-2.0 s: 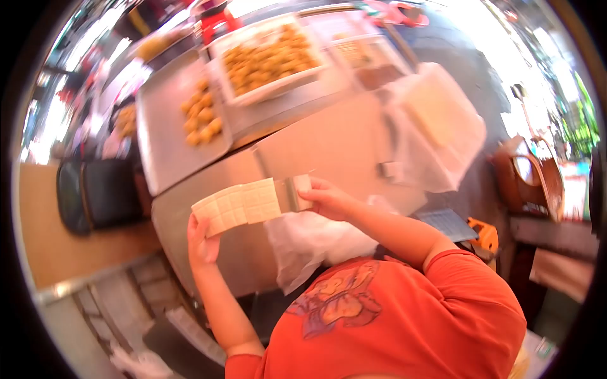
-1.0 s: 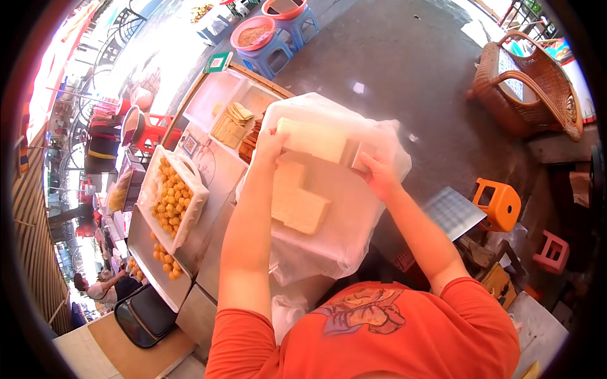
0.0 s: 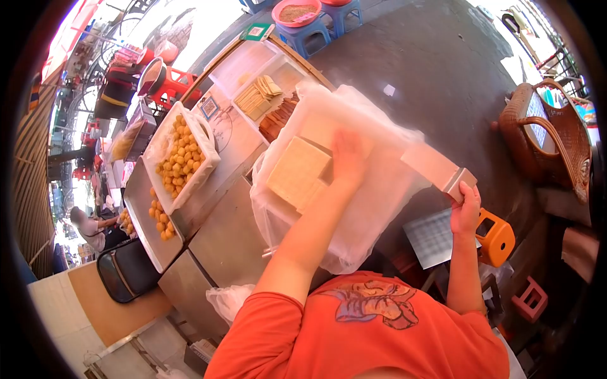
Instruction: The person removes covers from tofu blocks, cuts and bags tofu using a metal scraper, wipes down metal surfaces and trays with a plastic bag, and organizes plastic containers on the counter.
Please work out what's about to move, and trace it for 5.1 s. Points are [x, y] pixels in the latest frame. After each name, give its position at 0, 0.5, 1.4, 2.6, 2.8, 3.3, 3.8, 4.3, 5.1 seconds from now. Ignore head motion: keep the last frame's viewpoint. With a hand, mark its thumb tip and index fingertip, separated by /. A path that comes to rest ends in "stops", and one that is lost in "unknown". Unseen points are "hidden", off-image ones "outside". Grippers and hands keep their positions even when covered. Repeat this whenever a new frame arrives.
pale scored tofu slab: [332, 135] [317, 159] [317, 159] hidden hidden hidden hidden hidden hidden
large metal scraper: [438, 169] [340, 194] hidden hidden hidden [266, 240] stops
sheer white cover cloth: [337, 180] [337, 180] [336, 182] [329, 183] [338, 175] [339, 176] [338, 170] [336, 178] [337, 167]
left hand: [368, 161]/[355, 132] [293, 268]/[293, 259] [273, 270]/[257, 256] [255, 247]/[253, 242] [291, 201]/[288, 193] [350, 245]/[350, 225] [364, 258]/[371, 245] [285, 212]/[278, 206] [272, 177]/[267, 175]
right hand: [465, 183]/[460, 174] [332, 213]/[324, 200] [348, 227]/[349, 215] [376, 223]/[374, 216] [380, 211]/[377, 203] [419, 172]/[419, 150] [422, 176]/[417, 165] [417, 159]/[420, 159] [373, 105]/[371, 94]

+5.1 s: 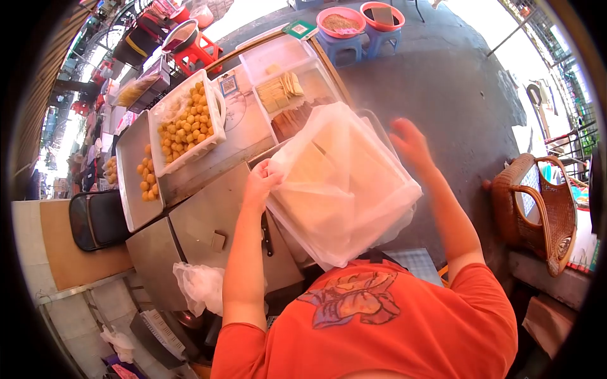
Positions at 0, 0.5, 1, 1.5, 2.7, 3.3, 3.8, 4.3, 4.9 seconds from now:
sheer white cover cloth: [340, 182] [331, 182] [342, 188] [352, 195] [315, 178] [315, 189] stops
crumpled white plastic bag: [201, 287] [201, 287] [201, 287] [201, 287] [201, 287] [201, 287] [203, 297] [188, 294] [230, 288]
left hand: [280, 173]/[276, 169] [263, 159]/[264, 157] [320, 181]/[314, 161] [348, 226]/[345, 197] [319, 211]/[286, 201] [274, 230]/[250, 222] [206, 268]/[186, 266] [156, 288]/[158, 283] [206, 247]/[215, 248]
right hand: [392, 138]/[394, 127] [330, 109]/[329, 107] [414, 175]/[423, 161] [422, 236]/[416, 236] [319, 141]/[319, 130] [318, 148]/[317, 139] [263, 277]/[262, 272] [201, 296]/[195, 280] [236, 282]/[232, 269]

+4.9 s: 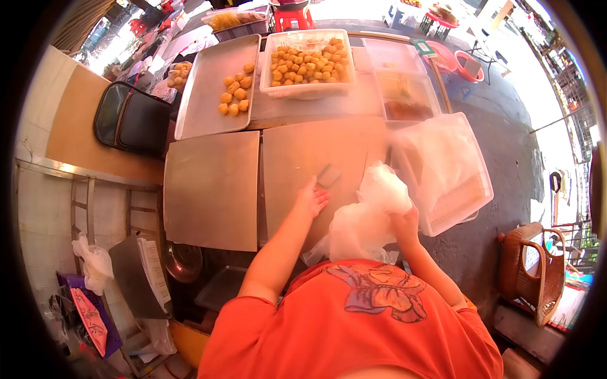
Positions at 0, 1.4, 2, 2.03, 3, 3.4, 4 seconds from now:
large metal scraper: [374, 179] [374, 179] [374, 179] [374, 179] [365, 169] [298, 206] [295, 224]
small metal scraper: [329, 176] [278, 233] [267, 234] [267, 220] [237, 232] stops
crumpled white plastic bag: [368, 216] [310, 196] [316, 200] [317, 199] [344, 211] [341, 188] [323, 195]
left hand: [314, 176]/[316, 183] [282, 254]/[280, 251] [261, 241]/[259, 241] [249, 237]/[248, 239] [356, 178]/[351, 181] [279, 212]/[282, 214] [287, 247]/[287, 245]
right hand: [388, 207]/[388, 193] [304, 184]/[300, 177] [311, 209]/[303, 202] [311, 210]/[302, 203] [334, 234]/[325, 228] [341, 187]/[336, 177] [322, 185]/[316, 179]

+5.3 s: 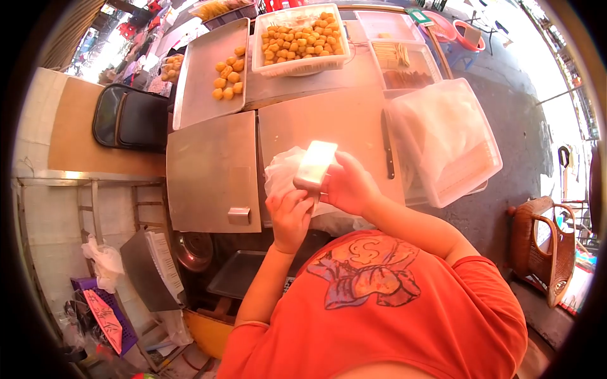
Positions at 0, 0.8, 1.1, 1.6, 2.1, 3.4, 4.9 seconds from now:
large metal scraper: [315, 166] [282, 179] [287, 161] [293, 173] [291, 173] [328, 176] [345, 160]
small metal scraper: [239, 214] [239, 214] [239, 214] [239, 214] [239, 214] [239, 214] [316, 170]
black-handled knife: [388, 147] [388, 147] [388, 147] [388, 147] [388, 147] [389, 137] [325, 138]
crumpled white plastic bag: [299, 180] [320, 185] [322, 171] [326, 171] [324, 164] [347, 173] [347, 173]
left hand: [307, 207]/[310, 202] [287, 183]/[284, 172] [295, 173]/[295, 164] [286, 178]/[289, 177] [280, 175]/[285, 171] [324, 177]/[320, 169] [329, 184]/[326, 178]
right hand: [332, 162]/[313, 162] [339, 166]/[343, 165] [310, 178]/[310, 168] [333, 146]/[335, 142] [328, 158]/[330, 154] [389, 151]/[395, 145] [340, 173]/[336, 174]

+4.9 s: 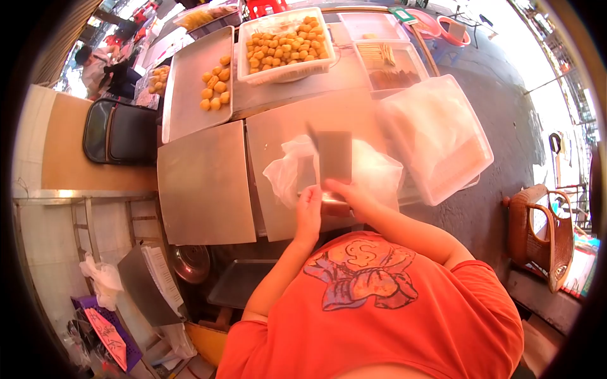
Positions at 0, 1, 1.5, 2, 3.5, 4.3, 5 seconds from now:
large metal scraper: [335, 166] [292, 201] [320, 297] [326, 377] hidden hidden hidden
black-handled knife: [314, 144] [270, 181] hidden hidden hidden hidden hidden
crumpled white plastic bag: [356, 175] [356, 175] [356, 175] [356, 175] [312, 203] [355, 144] [358, 108]
left hand: [321, 191]/[317, 185] [299, 217]/[307, 202] [335, 292]/[336, 278] [326, 377]/[322, 368] [304, 209]/[300, 190] [269, 225]/[278, 227] [274, 225]/[274, 222]
right hand: [331, 179]/[327, 180] [316, 222]/[303, 195] [349, 306]/[322, 292] [333, 297]/[322, 291] [326, 229]/[303, 214] [335, 163]/[348, 135] [354, 102]/[355, 86]

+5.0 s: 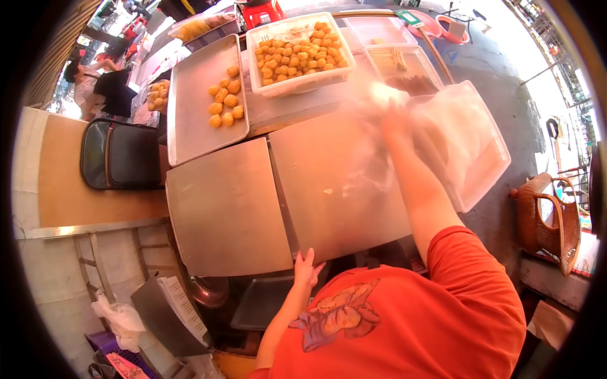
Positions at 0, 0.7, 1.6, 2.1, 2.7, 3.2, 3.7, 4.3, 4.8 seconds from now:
crumpled white plastic bag: [381, 118] [385, 140] [347, 106] [303, 166] [405, 152] [306, 191] [387, 198] [373, 128] [295, 207]
large flat metal sheet: [341, 185] [348, 177] [342, 179] [348, 174] [349, 171] [355, 169] [350, 170] [347, 173] [350, 169]
left hand: [311, 249]/[309, 245] [313, 243]/[311, 239] [314, 247]/[312, 243] [314, 246]/[313, 241] [310, 244]/[308, 233] [307, 248]/[295, 234] [278, 232]/[297, 234] [279, 245]/[305, 252] [274, 245]/[306, 246]
right hand: [388, 115]/[388, 98] [383, 148]/[384, 124] [344, 107]/[340, 98] [301, 173]/[293, 172] [419, 156]/[413, 146] [329, 203]/[324, 188] [380, 224]/[385, 209] [372, 152]/[379, 138] [289, 223]/[280, 209]

